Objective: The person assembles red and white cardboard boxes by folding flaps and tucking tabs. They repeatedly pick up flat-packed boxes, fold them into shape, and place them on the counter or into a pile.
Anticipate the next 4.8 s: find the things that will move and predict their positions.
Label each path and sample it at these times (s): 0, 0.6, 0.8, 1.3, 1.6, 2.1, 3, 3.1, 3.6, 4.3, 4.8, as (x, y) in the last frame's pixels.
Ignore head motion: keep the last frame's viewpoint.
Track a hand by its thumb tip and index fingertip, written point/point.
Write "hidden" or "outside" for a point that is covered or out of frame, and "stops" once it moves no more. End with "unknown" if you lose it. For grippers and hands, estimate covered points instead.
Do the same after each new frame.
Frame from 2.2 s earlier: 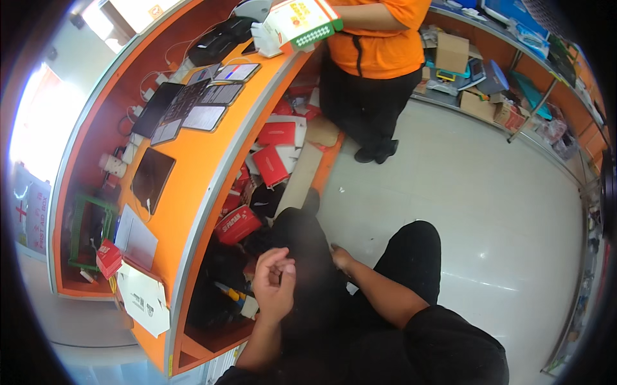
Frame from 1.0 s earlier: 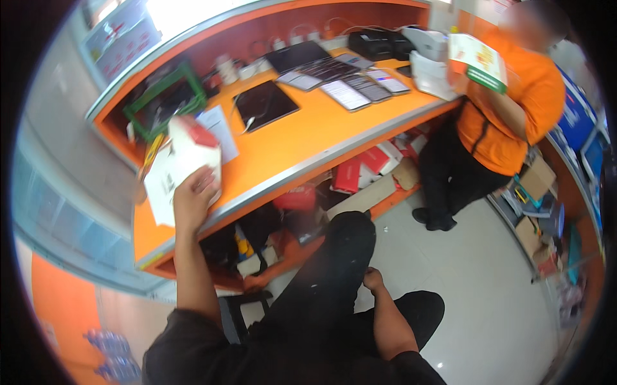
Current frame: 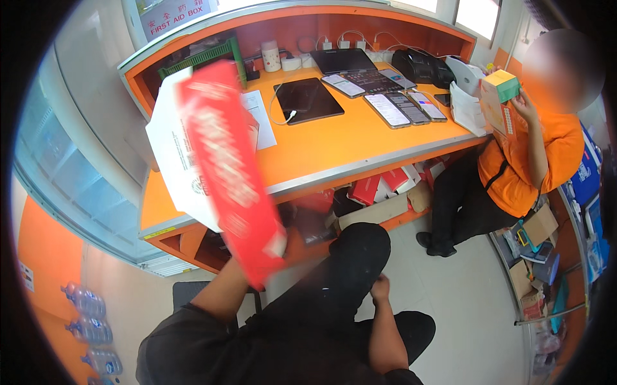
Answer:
red and white cardboard box: (217, 164) (355, 243) (356, 241) (349, 239) (341, 235) (366, 237) (362, 244) (364, 242) (349, 255) (349, 258) (353, 258)
left hand: (266, 230)/(258, 218) (341, 300)/(347, 296) (339, 293)/(340, 288) (346, 282)/(342, 281) (345, 284)/(344, 283) (361, 276)/(364, 264) (349, 265)/(360, 246) (347, 262)/(359, 244) (352, 279)/(366, 278) (347, 279)/(367, 286) (346, 282)/(368, 289)
right hand: (374, 270)/(371, 272) (374, 292)/(395, 269) (376, 308)/(374, 297) (362, 296)/(368, 295) (357, 294)/(364, 291) (353, 306)/(375, 296) (344, 304)/(356, 289) (346, 301)/(356, 287) (361, 313)/(363, 305) (359, 322)/(364, 307) (355, 318)/(359, 307)

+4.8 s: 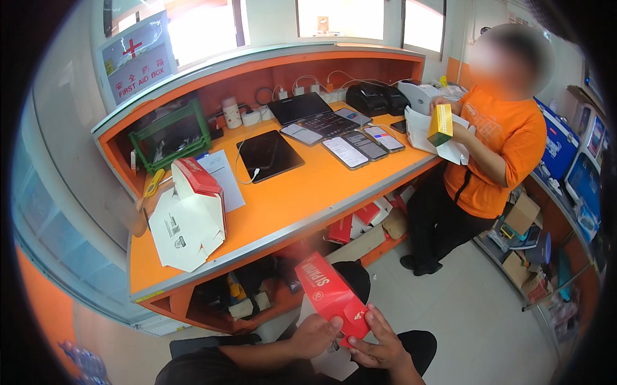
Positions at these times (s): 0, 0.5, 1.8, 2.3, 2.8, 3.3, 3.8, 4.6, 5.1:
red and white cardboard box: (331, 300) (336, 299) (348, 319) (336, 341) (339, 325) (327, 327) (324, 329) (326, 285) (338, 272)
left hand: (330, 322)/(353, 324) (338, 323)/(356, 325) (301, 334)/(304, 335) (288, 352)/(295, 354) (290, 307)/(288, 283) (307, 309)/(303, 285) (304, 316)/(307, 292) (302, 303)/(322, 287) (314, 278)/(334, 268)
right hand: (349, 351)/(348, 342) (354, 351)/(355, 340) (417, 302)/(390, 297) (391, 356)/(361, 322) (370, 316)/(361, 313) (358, 320)/(351, 316) (348, 323)/(357, 295) (343, 329)/(348, 306) (348, 331)/(351, 316)

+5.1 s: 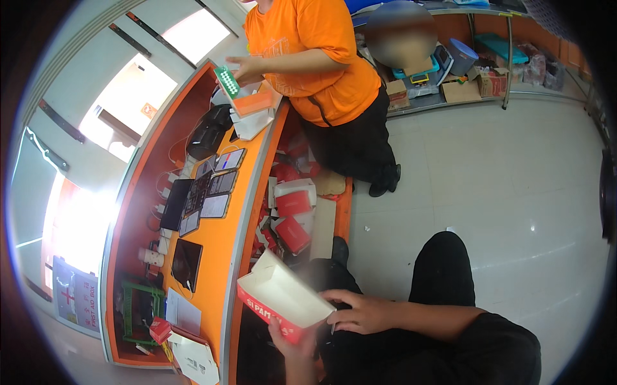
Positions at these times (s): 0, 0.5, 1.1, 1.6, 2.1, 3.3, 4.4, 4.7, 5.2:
red and white cardboard box: (282, 298) (285, 307) (291, 308) (300, 293) (320, 294) (319, 299) (309, 307) (344, 229) (285, 176)
left hand: (269, 320)/(284, 293) (274, 326)/(289, 297) (271, 325)/(294, 298) (277, 322)/(277, 308) (292, 320)/(278, 304) (296, 323)/(278, 316) (283, 325)/(274, 313) (282, 321)/(276, 310) (278, 326)/(270, 318)
right hand: (338, 329)/(329, 316) (333, 331)/(320, 319) (335, 326)/(318, 307) (336, 317)/(338, 278) (354, 272)/(342, 276) (356, 271)/(339, 275) (350, 299)/(337, 283) (378, 245)/(377, 238) (335, 217)/(336, 226)

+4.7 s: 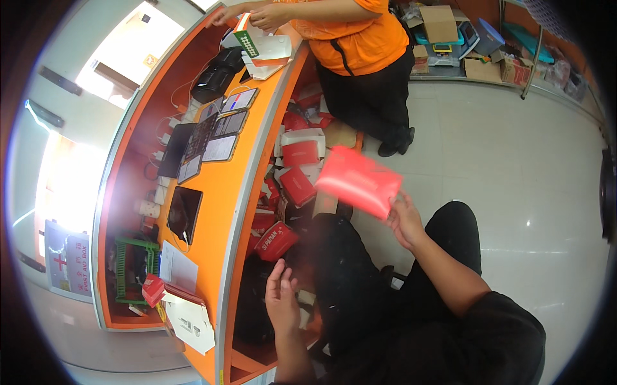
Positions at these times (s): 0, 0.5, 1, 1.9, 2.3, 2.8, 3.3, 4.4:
red and white cardboard box: (359, 183) (297, 121) hidden hidden hidden hidden hidden hidden
red and white cardboard box: (181, 313) (181, 313) (174, 298) (176, 303) (171, 305) (173, 297) (171, 324) (297, 293)
left hand: (287, 279)/(280, 266) (282, 285)/(274, 275) (211, 296)/(192, 293) (206, 311)/(201, 308) (181, 316)/(181, 312) (191, 317)/(189, 316) (237, 357)/(226, 350) (362, 316)/(343, 297)
right hand: (392, 204)/(390, 196) (348, 169)/(346, 180) (368, 213)/(363, 214) (369, 211)/(363, 210) (371, 208)/(365, 208) (374, 203)/(367, 202) (337, 237)/(322, 222) (352, 297)/(341, 283)

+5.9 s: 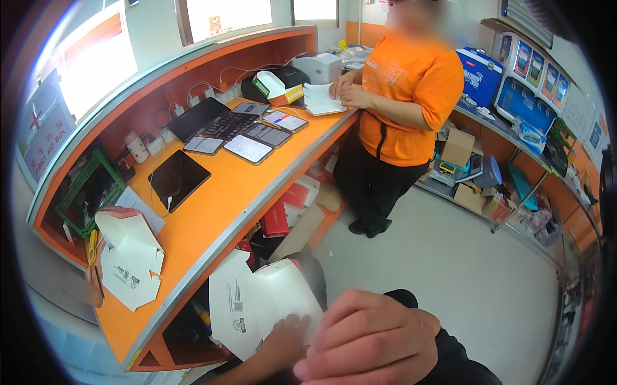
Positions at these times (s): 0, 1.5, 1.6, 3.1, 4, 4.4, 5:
left hand: (315, 344)/(306, 317) (303, 342)/(306, 329) (303, 341)/(305, 329) (295, 343)/(292, 321) (294, 328)/(284, 324) (296, 325)/(278, 314) (290, 321)/(287, 321)
right hand: outside (343, 351)/(325, 335) (343, 347)/(326, 333) (322, 332)/(317, 324) (333, 329)/(321, 330) (328, 329)/(316, 326) (312, 321)/(307, 313)

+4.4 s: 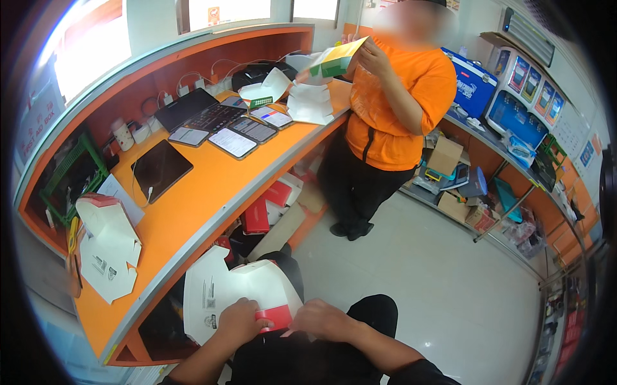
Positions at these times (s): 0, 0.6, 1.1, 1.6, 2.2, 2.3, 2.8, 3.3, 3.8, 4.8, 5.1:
red and white cardboard box: (241, 292) (240, 294) (239, 291) (238, 292) (239, 293) (240, 292) (241, 295) (238, 292) (239, 293) (273, 299) (282, 327)
left hand: (273, 326)/(255, 314) (266, 322)/(264, 321) (268, 326)/(265, 330) (270, 328)/(269, 330) (270, 338)/(269, 332) (262, 341)/(259, 333) (252, 354)/(252, 348) (251, 336)/(245, 332) (252, 334)/(253, 328) (254, 360)/(259, 356) (246, 364)/(254, 361)
right hand: (305, 332)/(293, 328) (289, 322)/(284, 315) (287, 326)/(285, 322) (292, 332)/(281, 331) (286, 331)/(280, 326) (287, 328)/(283, 322) (286, 322)/(283, 318) (274, 341)/(267, 339) (267, 334)/(259, 328) (328, 286)/(327, 276) (329, 289)/(300, 295)

